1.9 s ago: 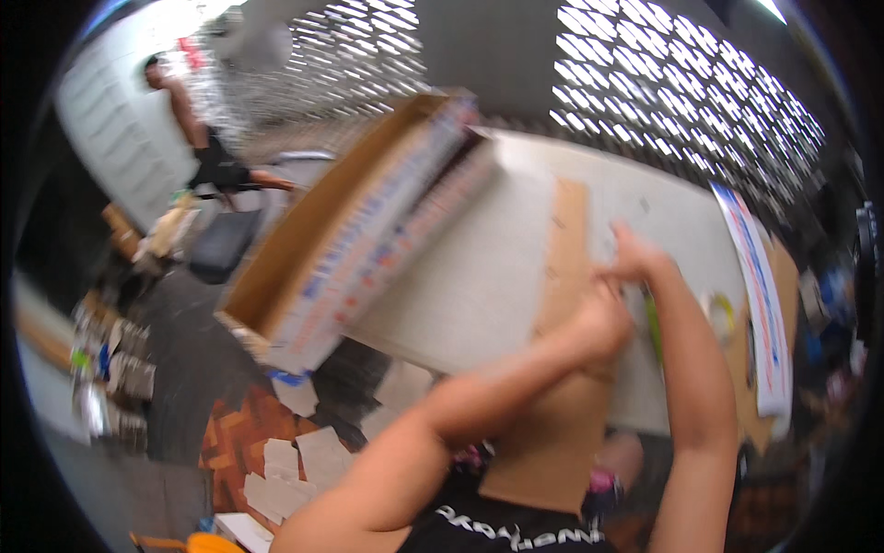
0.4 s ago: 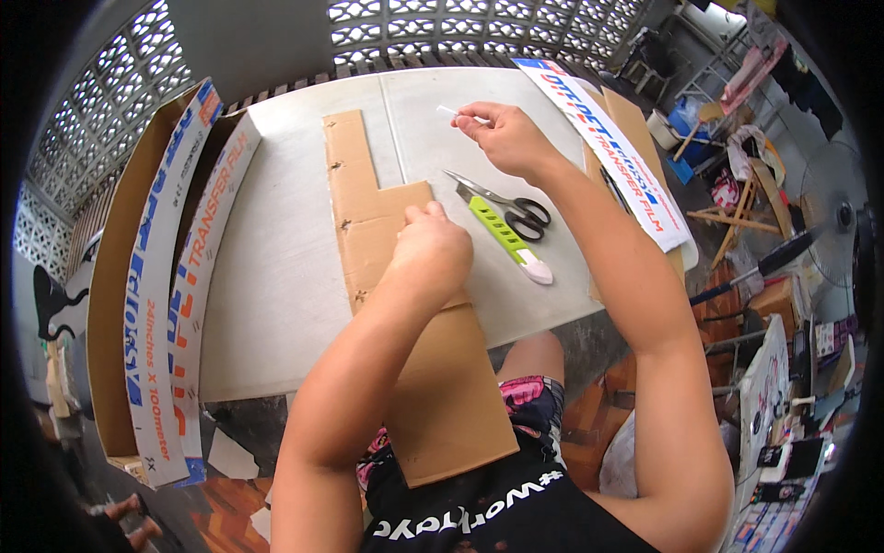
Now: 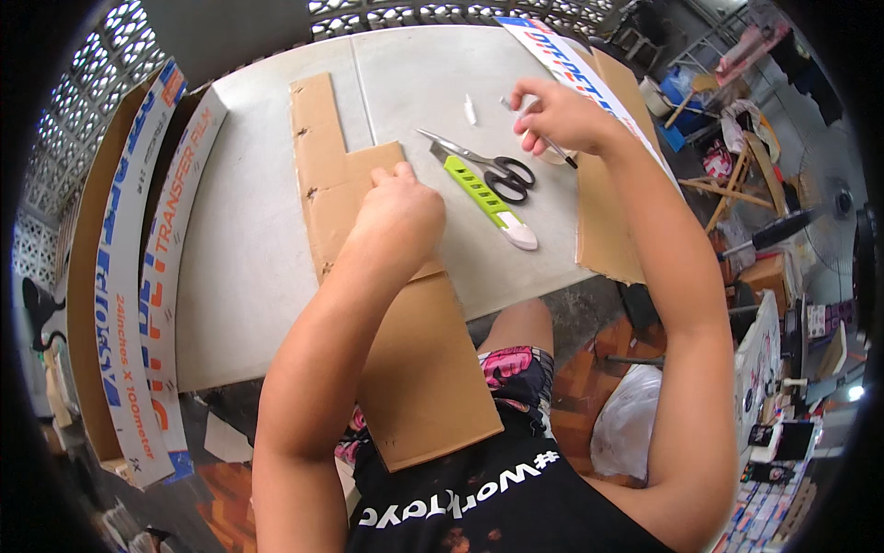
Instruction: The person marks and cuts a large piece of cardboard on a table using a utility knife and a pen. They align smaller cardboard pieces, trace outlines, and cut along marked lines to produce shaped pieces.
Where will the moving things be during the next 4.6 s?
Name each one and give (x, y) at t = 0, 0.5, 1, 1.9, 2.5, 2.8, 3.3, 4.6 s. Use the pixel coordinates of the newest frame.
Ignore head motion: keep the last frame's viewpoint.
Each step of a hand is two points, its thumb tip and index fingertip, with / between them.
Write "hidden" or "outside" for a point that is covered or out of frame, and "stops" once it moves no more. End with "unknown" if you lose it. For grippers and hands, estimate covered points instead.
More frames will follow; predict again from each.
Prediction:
small rectangular cardboard template: (428, 263) (378, 167) (383, 167) (381, 168) (423, 250) (414, 255) (437, 257) (413, 254)
clear ballpoint pen with black ends: (539, 134) (340, 92) (340, 110) (363, 75) (399, 254) (379, 258) (384, 259) (537, 264)
left hand: (404, 234)/(400, 226) (426, 234)/(421, 210) (437, 236)/(427, 208) (430, 241)/(428, 212) (410, 216)/(419, 186) (407, 217)/(417, 187) (428, 224)/(432, 184) (409, 244)/(389, 195)
right hand: (526, 123)/(508, 117) (333, 109)/(349, 117) (341, 134)/(348, 127) (351, 104)/(358, 98) (376, 249)/(371, 242) (364, 252)/(360, 245) (375, 261)/(370, 253) (524, 252)/(519, 250)

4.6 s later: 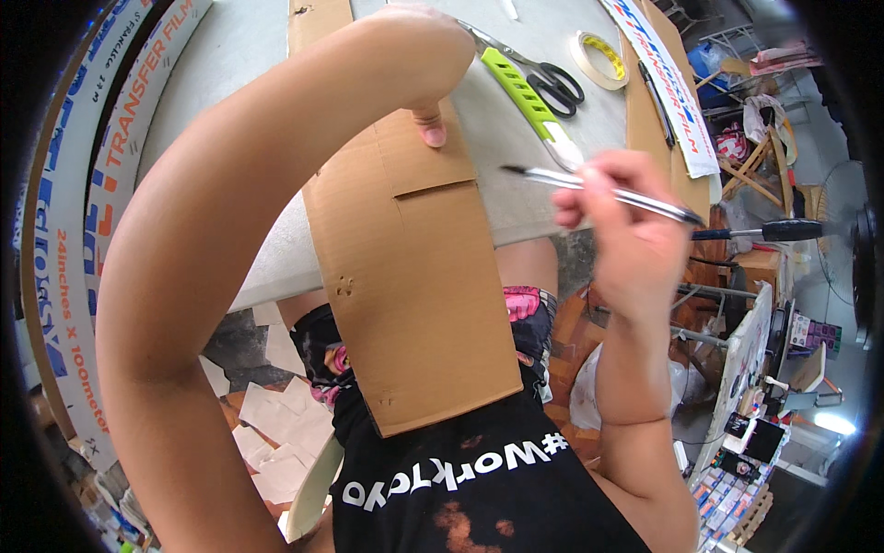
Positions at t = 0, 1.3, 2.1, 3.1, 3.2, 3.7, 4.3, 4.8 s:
small rectangular cardboard template: (428, 159) (433, 212) (433, 222) (427, 244) (436, 243) (453, 237) (421, 237) (403, 238)
clear ballpoint pen with black ends: (601, 191) (493, 257) (504, 296) (506, 326) (516, 323) (528, 317) (501, 310) (492, 312)
left hand: (424, 146)/(405, 85) (425, 270)/(412, 179) (447, 295)/(407, 210) (445, 315)/(403, 223) (449, 312)/(410, 224) (461, 308)/(421, 223) (442, 323)/(399, 226) (438, 328)/(395, 226)
right hand: (588, 173)/(578, 169) (465, 351)/(472, 271) (480, 356)/(476, 309) (476, 374)/(473, 329) (481, 378)/(478, 333) (488, 382)/(487, 334) (486, 337)/(479, 314) (483, 331)/(479, 314)

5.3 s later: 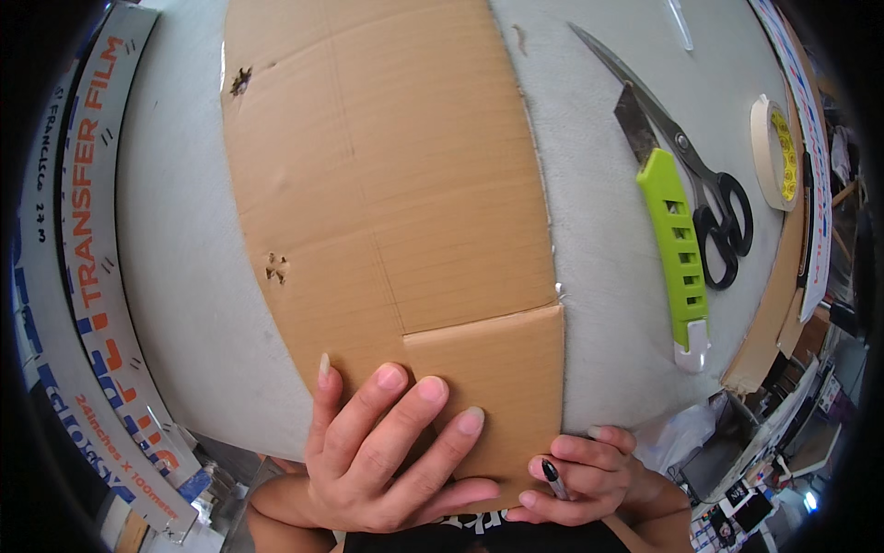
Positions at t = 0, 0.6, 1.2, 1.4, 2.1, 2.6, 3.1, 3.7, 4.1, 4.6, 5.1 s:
small rectangular cardboard template: (497, 380) (533, 367) (493, 372) (478, 376) (500, 442) (500, 441) (487, 399) (469, 309) (464, 302) (462, 293) (470, 302)
clear ballpoint pen with black ends: (555, 481) (581, 462) (534, 447) (501, 451) (593, 449) (586, 453) (582, 436) (551, 285) (592, 317) (588, 323) (606, 320)
left hand: (490, 494)/(463, 421) (503, 479)/(477, 407) (473, 454)/(465, 396) (469, 456)/(458, 392) (479, 442)/(473, 359) (474, 428)/(482, 353) (456, 404)/(468, 328) (459, 387)/(474, 278) (478, 424)/(471, 318) (484, 430)/(476, 324) (484, 421)/(481, 311)
right hand: (507, 512)/(515, 503) (517, 507)/(532, 488) (515, 501)/(519, 479) (509, 506)/(510, 486) (535, 490)/(561, 491) (525, 480)/(554, 489) (519, 464)/(547, 476) (503, 419)/(525, 372) (516, 409)/(532, 361) (516, 412)/(538, 366) (509, 412)/(539, 361)

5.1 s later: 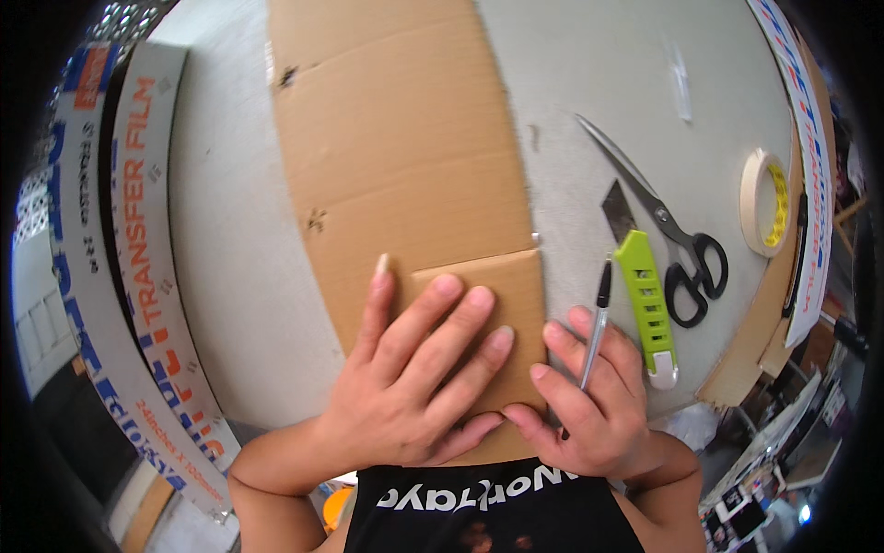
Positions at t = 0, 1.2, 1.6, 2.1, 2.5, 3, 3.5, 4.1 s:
small rectangular cardboard template: (490, 325) (504, 357) (508, 344) (513, 344) (512, 345) (515, 340) (519, 347) (518, 265)
clear ballpoint pen with black ends: (594, 343) (636, 490) (542, 502) (593, 484) (625, 486) (532, 499) (670, 503) (362, 256)
left hand: (496, 414)/(498, 334) (488, 361)/(508, 302) (482, 343)/(504, 286) (483, 341)/(503, 286) (484, 344)/(501, 286) (491, 340)/(508, 283) (494, 344)/(501, 283) (550, 338)/(541, 243)
right hand: (516, 408)/(539, 373) (634, 483)/(625, 471) (525, 492)/(533, 498) (566, 475)/(572, 475) (601, 474)/(605, 472) (513, 491)/(521, 490) (661, 499)/(658, 481) (351, 286)/(383, 239)

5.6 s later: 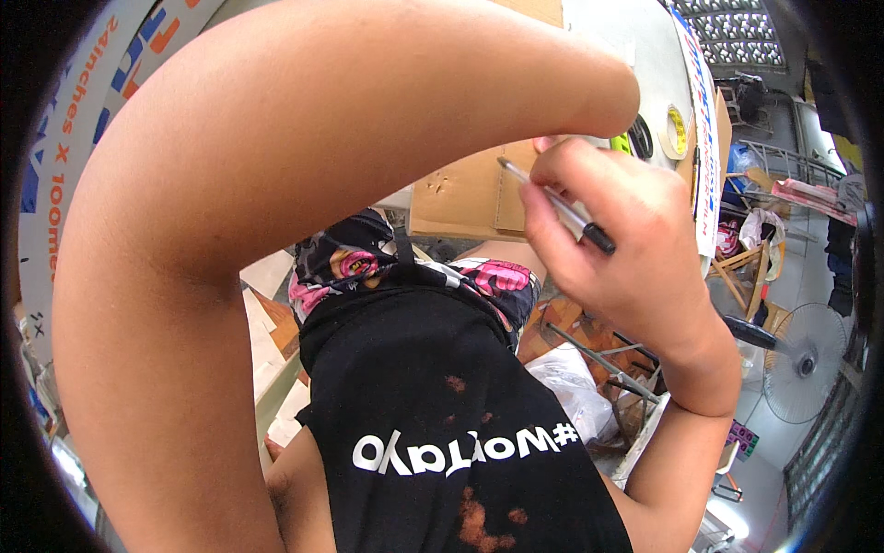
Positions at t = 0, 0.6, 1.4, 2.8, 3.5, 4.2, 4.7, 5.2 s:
large notched brown cardboard sheet: (463, 194) (463, 194) (463, 194) (463, 194) (463, 194) (520, 119) (508, 125) (503, 142)
small rectangular cardboard template: (511, 200) (532, 183) (393, 95) (291, 42) stops
clear ballpoint pen with black ends: (555, 202) (584, 298) (671, 232) hidden (647, 187) stops
green and white utility knife: (620, 144) (620, 144) (620, 144) (616, 92) (607, 128) stops
left hand: (530, 131)/(556, 116) (540, 139)/(564, 119) (383, 139)/(393, 74) (428, 279)/(456, 212) (355, 194)/(335, 197) (406, 273)/(417, 274) (414, 285)/(429, 284) (415, 293)/(430, 291)
right hand: (544, 191)/(553, 183) (573, 314)/(576, 306) (645, 240)/(656, 225) (617, 121)/(626, 98) (607, 160)/(620, 137) (595, 125)/(598, 109) (602, 103)/(592, 124) (555, 121)/(545, 141)

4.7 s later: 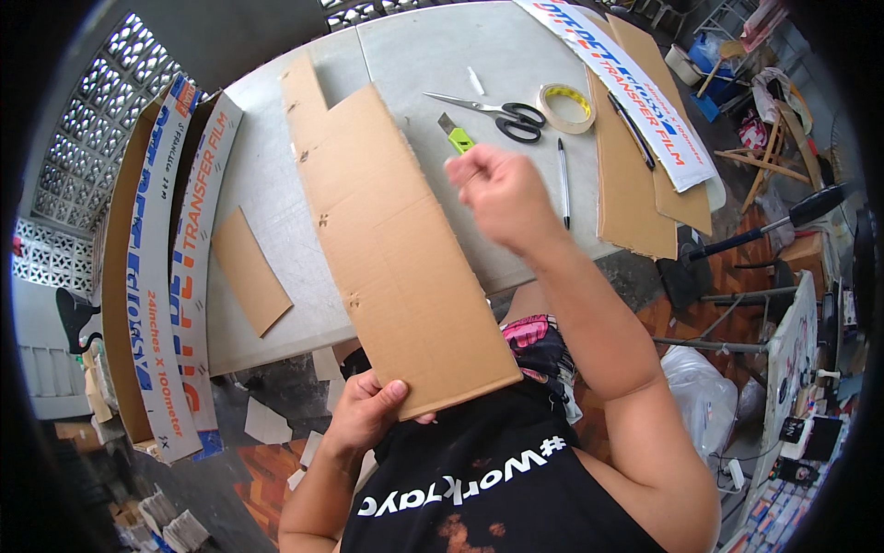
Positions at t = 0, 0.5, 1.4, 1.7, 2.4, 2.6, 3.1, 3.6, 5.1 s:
large notched brown cardboard sheet: (389, 242) (390, 258) (394, 266) (432, 261) (394, 224) (384, 235) (368, 231) (356, 222) (327, 217)
white printed transfer film cardboard strip: (631, 80) (631, 80) (631, 80) (631, 80) (631, 80) (631, 80) (631, 80) (631, 80) (688, 28)
left hand: (399, 380)/(423, 373) (406, 385)/(429, 378) (402, 387)/(424, 387) (393, 382)/(413, 377) (369, 355)/(382, 343) (384, 357)/(400, 345) (384, 376)/(403, 369) (362, 361)/(383, 353) (318, 337)/(342, 338)
right hand: (444, 166)/(457, 184) (429, 207)/(439, 223) (480, 295)/(487, 311) (490, 295)/(492, 302) (706, 384)/(717, 382) (717, 321)/(718, 320) (578, 206)/(579, 200) (592, 174)/(594, 162) (745, 108)/(741, 103)

